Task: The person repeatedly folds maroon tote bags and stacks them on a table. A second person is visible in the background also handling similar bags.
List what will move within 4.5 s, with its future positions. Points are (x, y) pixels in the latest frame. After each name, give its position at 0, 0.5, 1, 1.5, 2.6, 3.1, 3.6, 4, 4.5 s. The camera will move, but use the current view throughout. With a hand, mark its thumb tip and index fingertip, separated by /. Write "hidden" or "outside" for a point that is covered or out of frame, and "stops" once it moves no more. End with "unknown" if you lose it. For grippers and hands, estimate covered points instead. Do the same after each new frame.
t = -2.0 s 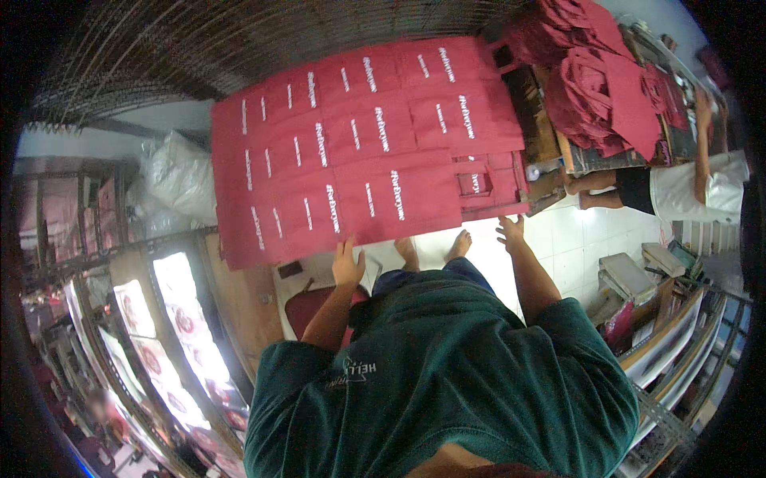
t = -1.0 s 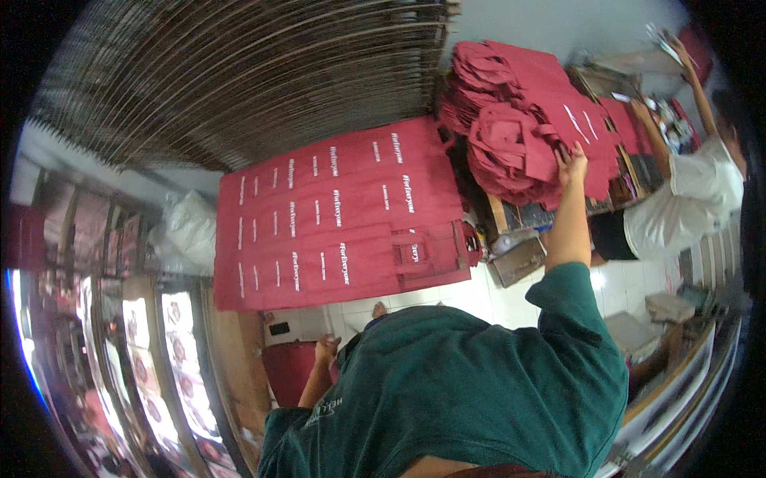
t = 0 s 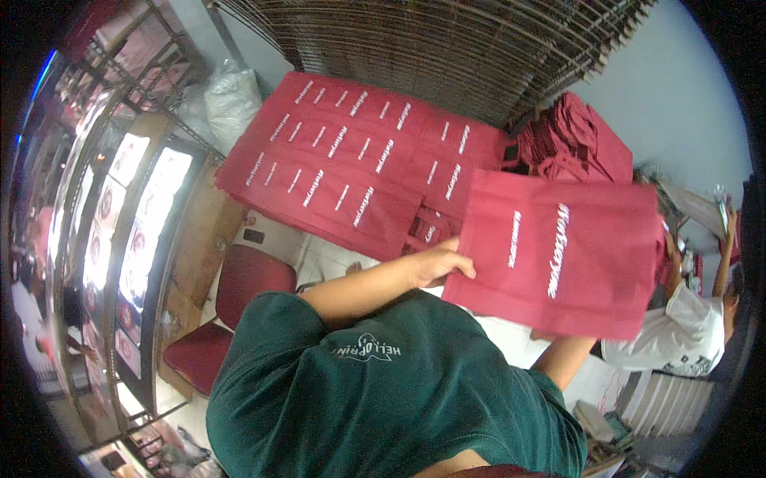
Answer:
maroon printed tote bag: (557, 251) (443, 266) (438, 233) (431, 236) (440, 236) stops
metal wire drying rack tray: hidden hidden hidden hidden hidden hidden (359, 11) (376, 163) (370, 176)
maroon printed tote bag: hidden hidden hidden hidden hidden hidden (667, 253) (623, 230) (611, 221)
left hand: (471, 274)/(492, 251) (389, 259)/(404, 238) (357, 247)/(351, 223) (286, 314)/(283, 305) (301, 292)/(303, 285) (346, 187)/(346, 187) outside/(450, 5) (372, 197)/(383, 209) (410, 232)/(405, 239)
right hand: (613, 263)/(609, 239) (496, 299)/(494, 293) (470, 274)/(472, 271) (466, 274)/(474, 267) (467, 271)/(477, 269) (492, 315)/(504, 321) (583, 299)/(582, 297) (615, 242)/(602, 246) (633, 220)/(647, 209)

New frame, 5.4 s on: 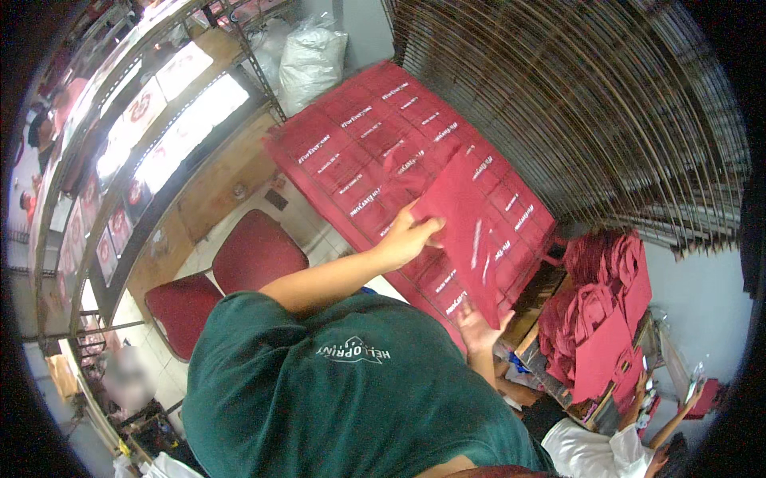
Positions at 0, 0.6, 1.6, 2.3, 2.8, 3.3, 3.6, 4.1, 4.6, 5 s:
maroon printed tote bag: (464, 227) (364, 88) (396, 95) (397, 90) stops
maroon printed tote bag: hidden hidden hidden hidden hidden hidden hidden (613, 359) (645, 356) (591, 381)
left hand: (442, 218)/(440, 204) (341, 69)/(339, 50) (231, 295)/(232, 297) (238, 273)/(237, 275) (257, 256)/(253, 254) (298, 248)/(297, 244) (315, 257)/(315, 249) (278, 265)/(281, 259) (354, 280)/(352, 265) (518, 295)/(556, 342)
right hand: (509, 305)/(481, 286) (426, 151)/(438, 131) (417, 133)/(430, 126) (412, 123)/(432, 120) (422, 174)/(445, 168) (579, 320)/(587, 324) (592, 395)/(583, 381) (604, 362)/(596, 360) (673, 373)/(676, 370) (674, 386)/(682, 363)

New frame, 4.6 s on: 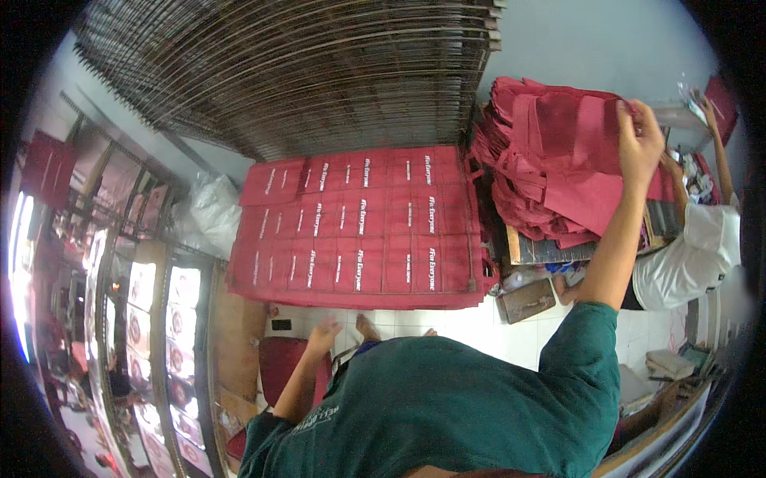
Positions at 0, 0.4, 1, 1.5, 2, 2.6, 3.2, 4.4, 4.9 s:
maroon printed tote bag: (580, 134) (509, 221) (409, 241) (360, 268) (311, 169) (331, 175) (335, 175) (323, 173) (323, 173)
maroon printed tote bag: hidden hidden hidden hidden hidden hidden hidden (552, 153) (575, 182)
left hand: (342, 325)/(338, 317) (375, 227)/(451, 223) (368, 252)/(377, 245) (342, 262)/(345, 264) (283, 221)/(280, 228) (279, 368)/(277, 368) (275, 368)/(274, 368) (311, 348)/(306, 344) (326, 354)/(324, 348)
right hand: (622, 106)/(624, 102) (615, 106)/(593, 84) (523, 279)/(481, 263) (443, 263)/(445, 255) (382, 171)/(384, 164) (384, 174)/(384, 169) (387, 178)/(389, 173) (533, 204)/(543, 184) (553, 160)/(552, 145)

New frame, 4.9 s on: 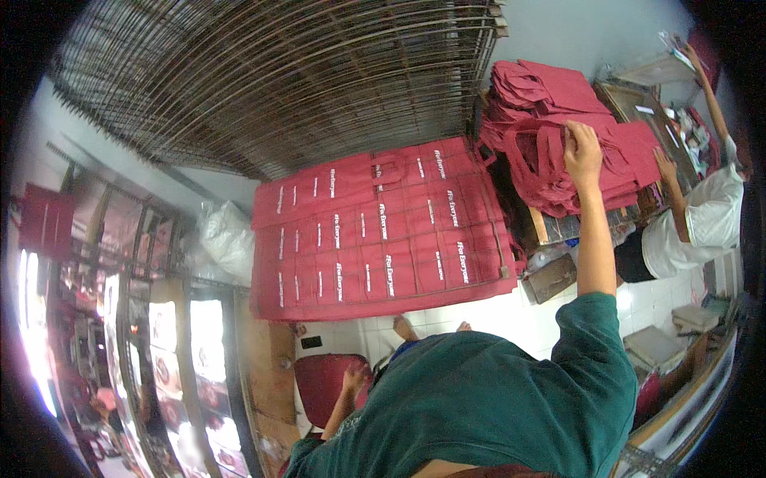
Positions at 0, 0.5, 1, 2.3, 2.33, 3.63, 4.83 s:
maroon printed tote bag: (592, 155) (548, 245) (478, 274) (392, 177) (392, 178) (380, 171) (375, 167)
left hand: (366, 366)/(361, 360) (403, 267)/(460, 257) (427, 290)/(417, 246) (345, 379)/(331, 377) (343, 390)/(331, 389) (333, 382)/(321, 382) (358, 357)/(353, 351)
right hand: (569, 136)/(566, 122) (612, 96)/(593, 72) (564, 261)/(537, 256) (439, 184)/(440, 180) (440, 184)/(441, 179) (433, 174)/(452, 173) (633, 185)/(622, 179)

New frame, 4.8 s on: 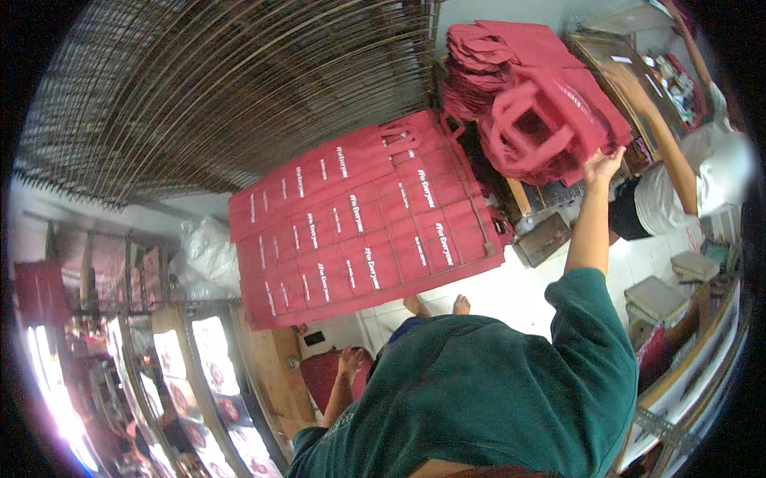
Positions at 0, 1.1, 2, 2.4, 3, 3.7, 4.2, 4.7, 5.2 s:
maroon printed tote bag: (565, 114) (355, 302) (358, 240) (374, 170) (403, 137) stops
left hand: (359, 351)/(353, 345) (347, 306)/(346, 282) (323, 267)/(315, 235) (339, 215)/(321, 189) (371, 317)/(355, 293) (378, 349)/(358, 340) (375, 357)/(357, 347) (375, 361)/(359, 351) (375, 364)/(363, 355)
right hand: (620, 145)/(607, 137) (432, 216)/(391, 189) (451, 269)/(452, 243) (462, 188)/(450, 163) (450, 148)/(453, 135) (453, 152)/(456, 138) (451, 148)/(453, 132) (452, 147)/(454, 132) (469, 155)/(480, 146)

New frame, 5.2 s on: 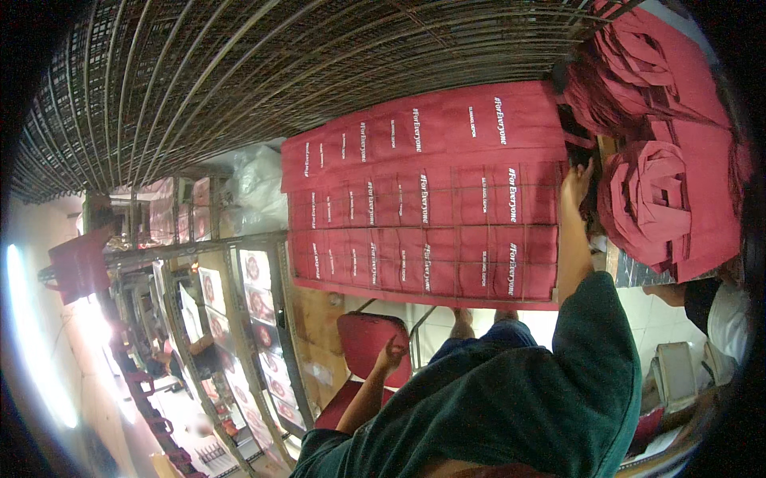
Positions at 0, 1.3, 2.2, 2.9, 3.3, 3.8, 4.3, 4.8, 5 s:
maroon printed tote bag: hidden hidden (465, 254) (368, 270) (309, 242) (311, 203) (329, 199) stops
left hand: (403, 349)/(395, 335) outside (449, 276)/(459, 254) (310, 284)/(303, 262) (267, 257)/(258, 241) (345, 343)/(346, 341) (375, 390)/(380, 388) (354, 370)/(358, 369) (363, 370)/(365, 369)
right hand: (575, 168)/(591, 159) (720, 290)/(719, 274) (487, 268)/(497, 271) (424, 244)/(422, 234) (367, 239)/(368, 209) (343, 206)/(341, 187) (362, 200)/(360, 183) (358, 198)/(359, 182) (357, 203)/(361, 190)

